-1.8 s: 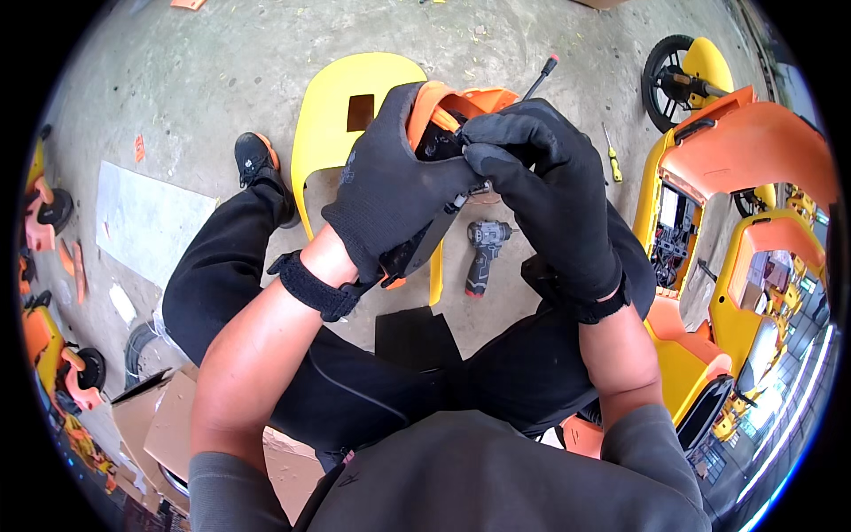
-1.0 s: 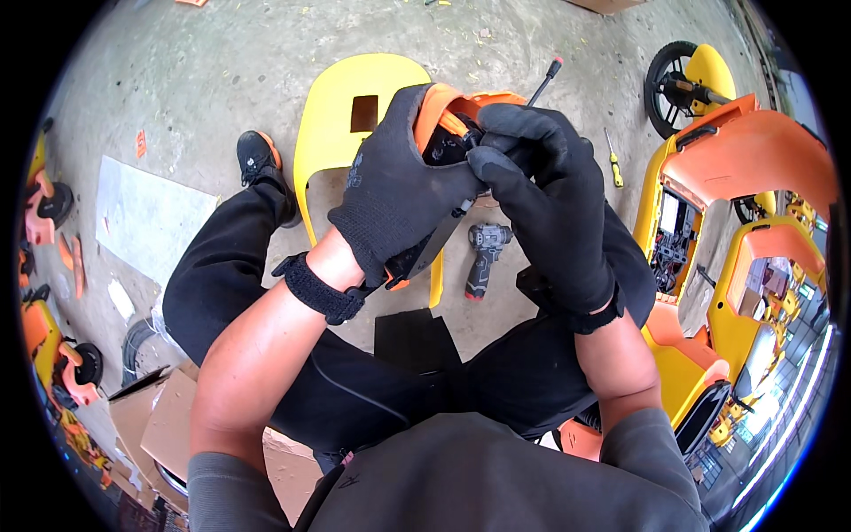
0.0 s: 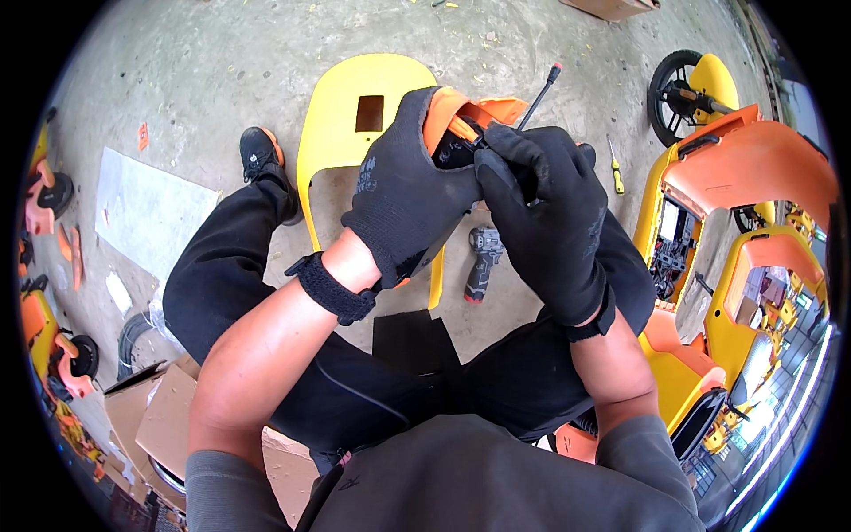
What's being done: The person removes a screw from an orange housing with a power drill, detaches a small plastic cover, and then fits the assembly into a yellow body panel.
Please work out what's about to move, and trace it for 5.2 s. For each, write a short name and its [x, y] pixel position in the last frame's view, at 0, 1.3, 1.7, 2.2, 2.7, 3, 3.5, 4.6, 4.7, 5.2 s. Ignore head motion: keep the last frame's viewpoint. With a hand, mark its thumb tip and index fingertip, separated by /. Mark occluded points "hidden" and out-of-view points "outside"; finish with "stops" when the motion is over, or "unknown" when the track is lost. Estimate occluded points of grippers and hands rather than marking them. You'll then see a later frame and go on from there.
orange housing with black lamp unit: [449, 157] [376, 165] [383, 134] [396, 123] [394, 128] [373, 140] [393, 118] [388, 113] [391, 112] [398, 109]
gray cordless drill: [484, 255] [484, 255] [485, 254] [486, 254] [520, 234] [621, 173] [581, 166] [526, 179] [528, 189] [529, 195]
left hand: [486, 164]/[463, 104] [437, 82]/[387, 46] [382, 81]/[384, 59] [357, 87]/[378, 61] [387, 57]/[396, 31] [395, 70]/[373, 38] [430, 78]/[400, 35] [430, 94]/[395, 42] [431, 101]/[398, 47] [430, 113]/[407, 50]
right hand: [489, 167]/[498, 142] [549, 175]/[556, 180] [472, 252]/[478, 251] [467, 267]/[496, 263] [503, 248]/[506, 238] [601, 147]/[591, 148] [511, 212]/[517, 155] [486, 231]/[483, 176] [497, 225]/[495, 161] [508, 220]/[507, 156]

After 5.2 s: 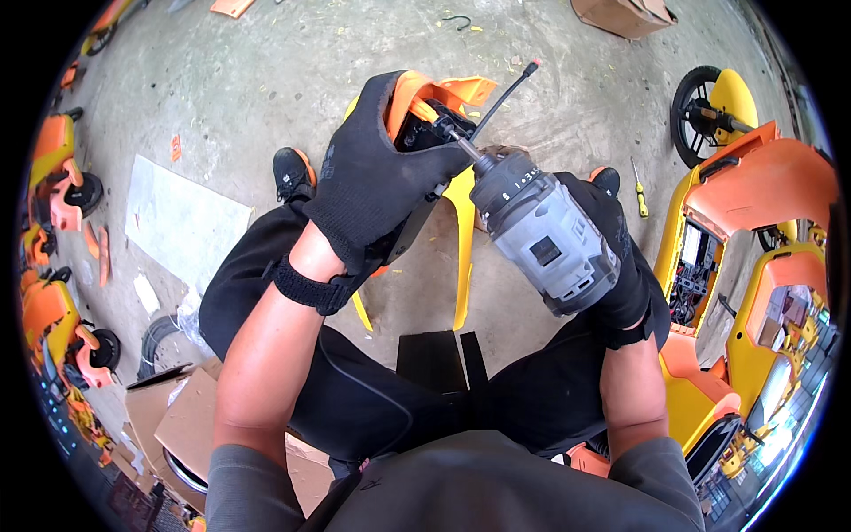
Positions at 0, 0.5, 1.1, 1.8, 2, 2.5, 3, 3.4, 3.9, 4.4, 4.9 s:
orange housing with black lamp unit: [423, 149] [419, 145] [421, 142] [422, 139] [420, 139] [421, 133] [388, 147] [359, 148] [361, 144] [381, 131] [435, 138]
gray cordless drill: [543, 235] [536, 237] [535, 236] [529, 240] [518, 243] [521, 235] [607, 163] [569, 241] [511, 281] [495, 283] [499, 284]
left hand: [453, 154]/[430, 91] [448, 155]/[429, 88] [458, 158]/[429, 93] [449, 160]/[426, 95] [441, 163]/[427, 100] [442, 152]/[422, 95] [327, 70]/[359, 60] [269, 77]/[307, 57] [254, 80]/[293, 57] [316, 106]/[301, 69] [318, 75]/[374, 59]
right hand: [526, 253]/[527, 191] [525, 255]/[523, 196] [524, 250]/[522, 198] [531, 243]/[527, 190] [537, 231]/[527, 182] [534, 228]/[524, 175] [564, 170]/[577, 153] [549, 236]/[550, 237] [495, 289]/[514, 287] [479, 292]/[486, 290] [475, 207]/[530, 85]

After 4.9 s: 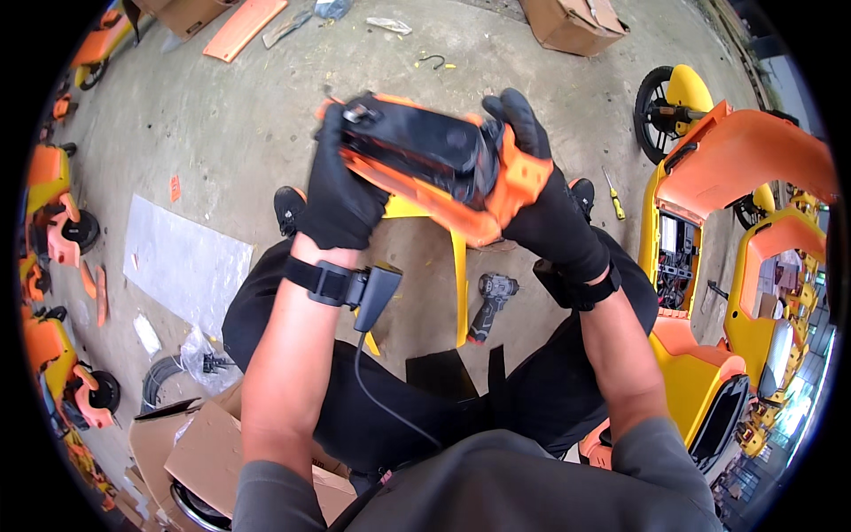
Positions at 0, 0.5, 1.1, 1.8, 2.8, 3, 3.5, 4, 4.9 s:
orange housing with black lamp unit: [432, 157] [503, 150] [497, 146] [489, 154] [483, 164] [481, 170] [481, 169] [486, 164] [486, 172]
left hand: [333, 110]/[378, 97] [426, 148]/[432, 143] [459, 149]/[452, 116] [456, 135]/[464, 116] [474, 160]/[450, 97] [473, 154]/[452, 100] [462, 150]/[455, 105] [470, 152]/[458, 107] [472, 145]/[457, 112]
right hand: [468, 211]/[501, 109] [507, 200]/[547, 117] [489, 192]/[523, 113] [480, 203]/[506, 123] [485, 182]/[494, 134] [484, 182]/[492, 136] [484, 179]/[491, 137] [478, 189]/[495, 140] [485, 186]/[497, 139]

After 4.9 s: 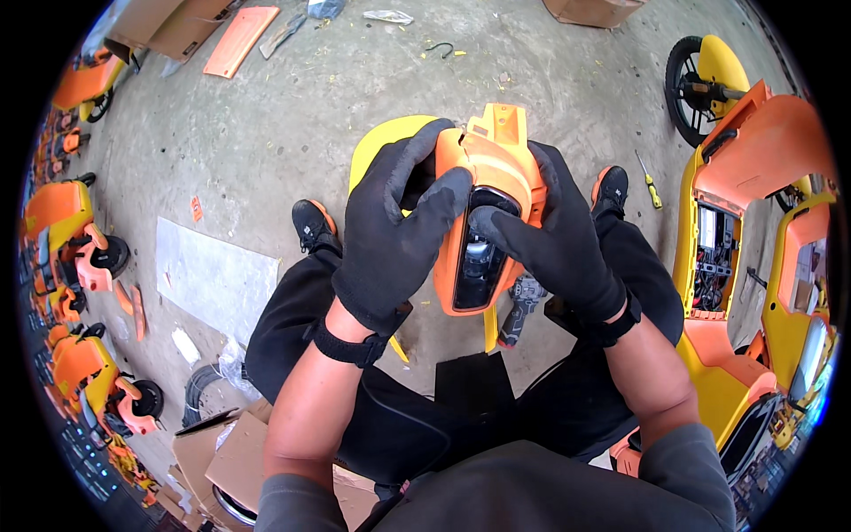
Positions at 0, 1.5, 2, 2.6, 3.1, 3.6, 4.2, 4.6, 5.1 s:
orange housing with black lamp unit: [487, 206] [520, 204] [527, 179] [527, 180] [539, 184] [545, 190] [536, 181] [527, 172] [512, 179]
left hand: [464, 181]/[447, 134] [496, 205]/[476, 154] [501, 224]/[476, 136] [505, 228]/[474, 144] [524, 229]/[492, 133] [528, 243]/[494, 143] [520, 228]/[470, 129] [498, 206]/[472, 128] [540, 243]/[459, 129]
right hand: [487, 222]/[501, 158] [507, 237]/[537, 151] [511, 234]/[547, 156] [515, 238]/[552, 159] [534, 237]/[551, 151] [541, 240]/[556, 152] [535, 238]/[547, 159] [519, 231]/[553, 157] [501, 230]/[535, 163]

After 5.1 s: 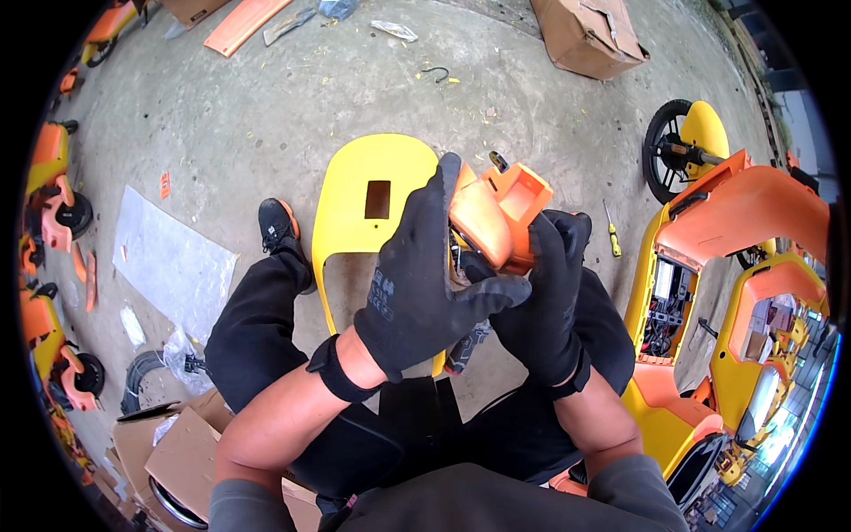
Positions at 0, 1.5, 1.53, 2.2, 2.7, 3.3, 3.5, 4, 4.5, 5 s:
orange housing with black lamp unit: [495, 219] [450, 319] [451, 317] [447, 323] [453, 328] [459, 327] [463, 328] [460, 324] [468, 317] [454, 321]
left hand: [512, 282]/[455, 164] [426, 245]/[443, 214] [420, 241]/[443, 215] [438, 289]/[430, 236] [448, 289]/[446, 238] [461, 301]/[464, 247] [462, 305]/[466, 251] [464, 311]/[463, 241] [376, 226]/[451, 218] [432, 296]/[444, 229]
right hand: [473, 265]/[520, 208] [521, 256]/[514, 218] [520, 258]/[515, 220] [513, 262]/[518, 231] [512, 257]/[519, 233] [506, 254]/[517, 229] [507, 245]/[515, 227] [507, 243]/[522, 230] [509, 226]/[522, 223] [495, 238]/[496, 219]

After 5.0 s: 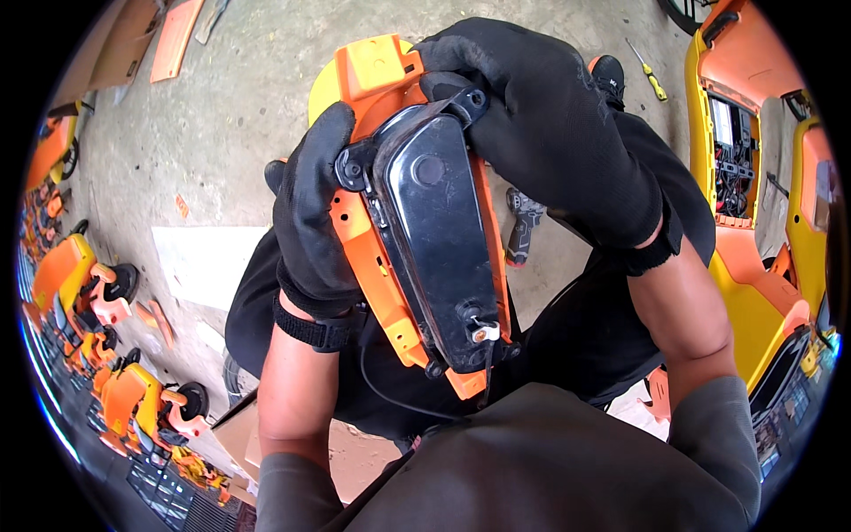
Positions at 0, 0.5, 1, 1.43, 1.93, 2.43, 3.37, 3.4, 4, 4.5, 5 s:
orange housing with black lamp unit: [425, 219] [416, 221] [420, 224] [412, 228] [426, 229] [453, 188] [464, 183] [464, 182] [438, 241] [431, 245] [438, 244]
left hand: [380, 196]/[362, 109] [311, 137]/[391, 108] [299, 138]/[389, 113] [293, 148]/[367, 122] [335, 147]/[400, 121] [440, 182]/[449, 81] [450, 226]/[431, 93] [452, 227]/[433, 94] [377, 174]/[410, 123] [360, 159]/[409, 130] [349, 144]/[428, 127]
right hand: [447, 92]/[436, 68] [458, 86]/[436, 67] [459, 92]/[433, 69] [454, 93]/[425, 72] [461, 102]/[446, 81] [499, 81]/[475, 84] [483, 91]/[465, 98] [483, 93]/[465, 98] [487, 105]/[456, 77] [482, 115]/[458, 80] [476, 119]/[464, 76]

